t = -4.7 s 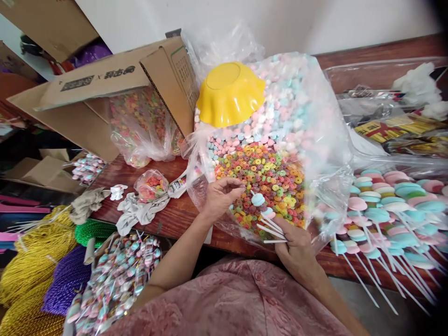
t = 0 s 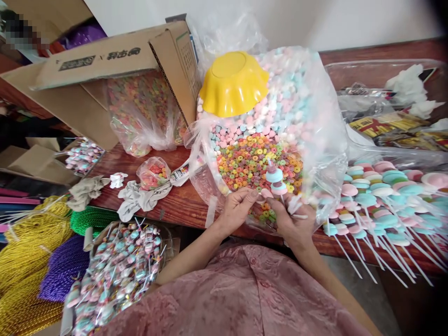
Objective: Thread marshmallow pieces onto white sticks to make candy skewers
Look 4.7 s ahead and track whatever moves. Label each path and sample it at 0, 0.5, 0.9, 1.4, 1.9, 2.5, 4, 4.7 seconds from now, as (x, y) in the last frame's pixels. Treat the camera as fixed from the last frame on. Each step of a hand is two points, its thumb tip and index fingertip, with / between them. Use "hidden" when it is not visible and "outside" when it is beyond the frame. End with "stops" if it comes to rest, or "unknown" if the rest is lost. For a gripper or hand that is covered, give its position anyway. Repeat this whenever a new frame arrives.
bundle of white sticks: (295, 207) (291, 202) (288, 216) (269, 227) (260, 228) (253, 222) (274, 211) (311, 202)
candy skewer on white stick: (277, 182) (271, 186) (264, 196) (251, 205) (247, 204) (251, 197) hidden hidden
purple candy ring: (272, 169) (268, 173) (256, 185) (242, 195) (240, 195) (240, 188) hidden hidden
pink marshmallow: (265, 193) (259, 202) (241, 190) (234, 186) (236, 186) (236, 181) hidden hidden
left hand: (258, 192)/(264, 202) (261, 209)/(264, 200) (245, 189)/(243, 183) (235, 188)/(230, 180) (236, 193)/(243, 189) unknown
right hand: (269, 201)/(267, 199) (262, 206)/(261, 205) (268, 217)/(261, 219) (265, 224)/(251, 224) (265, 226)/(249, 222) (265, 223)/(251, 217) (257, 219)/(258, 236) (279, 205)/(273, 204)

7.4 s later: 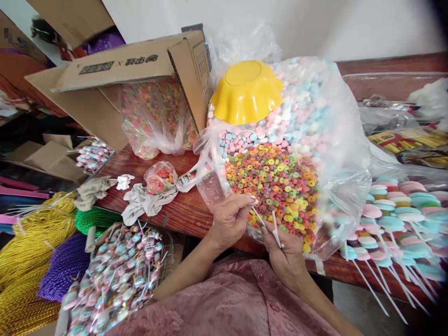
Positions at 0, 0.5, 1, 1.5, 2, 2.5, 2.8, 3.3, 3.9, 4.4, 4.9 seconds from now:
bundle of white sticks: (277, 231) (277, 222) (295, 217) (295, 218) (291, 220) (287, 219) (290, 220) (278, 224) (278, 232) (288, 225) (307, 223)
candy skewer on white stick: (260, 218) (266, 217) (270, 205) (275, 202) (271, 205) (268, 204) (270, 205) (264, 207) (263, 210) (269, 208) (283, 203)
pink marshmallow: (253, 201) (262, 209) (263, 194) (271, 196) (268, 198) (264, 198) (266, 198) (259, 200) (258, 204) (277, 217) (289, 210)
yellow candy ring: hidden hidden hidden hidden hidden hidden hidden (247, 187) (252, 198) (270, 202) (284, 206)
left hand: (251, 205)/(258, 202) (257, 220)/(274, 215) (252, 192)/(248, 172) (241, 171)/(238, 174) (238, 171)/(242, 168) (237, 174)/(240, 179) (239, 175)/(243, 169) (251, 192)/(246, 183) (251, 197)/(241, 177) (280, 212)/(279, 212) (231, 146)/(230, 149)
right hand: (263, 232)/(249, 226) (268, 227)/(258, 229) (279, 222)/(271, 218) (282, 222)/(273, 215) (282, 225)/(275, 228) (279, 226)/(273, 226) (280, 226)/(276, 232) (281, 231)/(264, 223) (278, 234)/(262, 228) (277, 230)/(266, 223) (289, 224)/(280, 224)

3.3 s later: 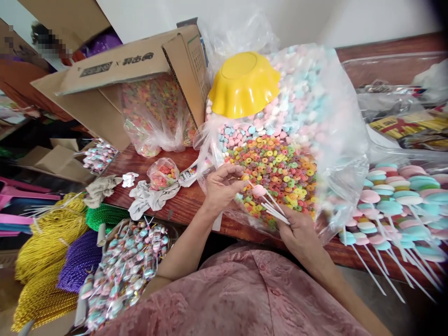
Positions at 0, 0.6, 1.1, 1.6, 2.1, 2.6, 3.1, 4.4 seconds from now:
bundle of white sticks: (277, 213) (277, 219) (287, 213) (306, 211) (298, 214) (300, 217) (301, 221) (280, 227)
candy skewer on white stick: (263, 197) (262, 200) (268, 197) (282, 193) (276, 197) (275, 197) (276, 198) (264, 206)
pink marshmallow: (259, 190) (258, 194) (276, 206) (288, 199) (283, 203) (282, 204) (285, 206) (273, 213)
yellow candy ring: (246, 177) (250, 187) (269, 192) (283, 195) (278, 199) (278, 200) (279, 202) (266, 208)
blue marshmallow: hidden hidden hidden hidden hidden hidden (239, 150) (243, 185)
left hand: (250, 183)/(244, 174) (248, 186)/(239, 168) (277, 199)/(278, 200) (230, 140)/(229, 144) (232, 145)/(233, 149) unknown
right hand: (280, 219)/(264, 212) (277, 222)/(262, 217) (277, 218)/(266, 213) (288, 212)/(280, 213) (284, 216)/(276, 212) (284, 215)/(278, 220) (289, 220)/(284, 225) (285, 233)/(268, 223)

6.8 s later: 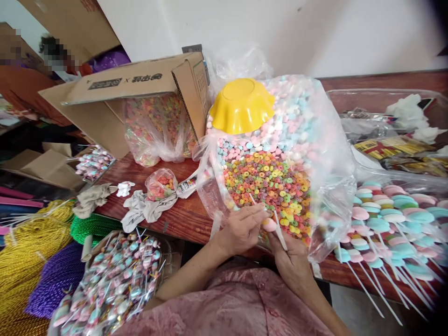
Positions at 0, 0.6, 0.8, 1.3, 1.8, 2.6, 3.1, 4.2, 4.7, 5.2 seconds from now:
bundle of white sticks: (280, 233) (312, 230) (301, 232) (282, 228) (281, 229) (284, 227) (274, 234) (308, 225) (306, 231) (301, 243)
candy skewer on white stick: (263, 216) (291, 212) (282, 214) (270, 210) (269, 213) (265, 210) (263, 212) (292, 211) (290, 214) (285, 221)
pink marshmallow: (269, 225) (296, 220) (287, 220) (275, 217) (275, 219) (271, 216) (268, 218) (296, 216) (293, 218) (289, 225)
yellow candy ring: (277, 217) (290, 213) (281, 214) (269, 210) (269, 213) (265, 210) (262, 212) (291, 212) (289, 215) (284, 221)
blue marshmallow: (260, 211) (286, 204) (277, 207) (264, 203) (263, 207) (260, 203) (257, 206) (288, 206) (286, 209) (280, 216)
orange candy ring: hidden hidden hidden (253, 188) (253, 195) (249, 191) (252, 200) (283, 200) (281, 204) (274, 210)
left hand: (262, 225)/(274, 218) (246, 172)/(252, 172) (247, 170)/(250, 172) (256, 191)/(251, 187) (255, 199)/(252, 195) (247, 195)/(246, 191) (254, 198)/(249, 194) (236, 158)/(238, 158) (227, 156)/(226, 156) (220, 156)/(227, 156)
right hand: (271, 235)/(264, 242) (294, 232)/(285, 229) (290, 235)/(285, 243) (282, 232)/(271, 230) (285, 236)/(272, 233) (275, 229)/(269, 238) (282, 241)/(264, 228) (293, 228)/(289, 234) (295, 231)/(285, 226) (289, 238)/(279, 226)

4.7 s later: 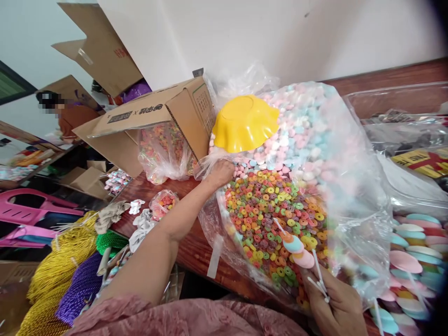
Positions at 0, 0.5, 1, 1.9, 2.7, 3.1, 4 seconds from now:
bundle of white sticks: (319, 279) (310, 299) (303, 298) (295, 294) (291, 295) (283, 285) (266, 287)
candy skewer on white stick: (298, 252) (290, 262) (283, 261) (277, 260) (276, 266) (273, 262) (259, 260)
pink marshmallow: (303, 259) (296, 270) (289, 268) (283, 267) (281, 274) (278, 270) (267, 265)
yellow candy ring: (298, 253) (289, 263) (282, 262) (276, 261) (275, 267) (272, 263) (260, 259)
blue marshmallow: (293, 245) (284, 254) (278, 254) (271, 252) (269, 258) (266, 256) (256, 250)
orange candy ring: (287, 237) (277, 245) (271, 247) (264, 244) (261, 249) (259, 247) (248, 243)
pink marshmallow: hidden hidden hidden (246, 217) (244, 232) (243, 233) (239, 237)
left hand: (231, 173)/(231, 173) (222, 175)/(230, 174) (222, 181)/(229, 181) (249, 227)/(246, 212) (246, 241)/(241, 222) (246, 241)/(244, 232) (235, 232)/(247, 231)
right hand: (304, 277)/(292, 266) (295, 287)/(283, 269) (291, 286)/(280, 266) (293, 290)/(281, 292) (297, 304)/(285, 304) (289, 295)/(273, 286) (280, 291)/(259, 264)

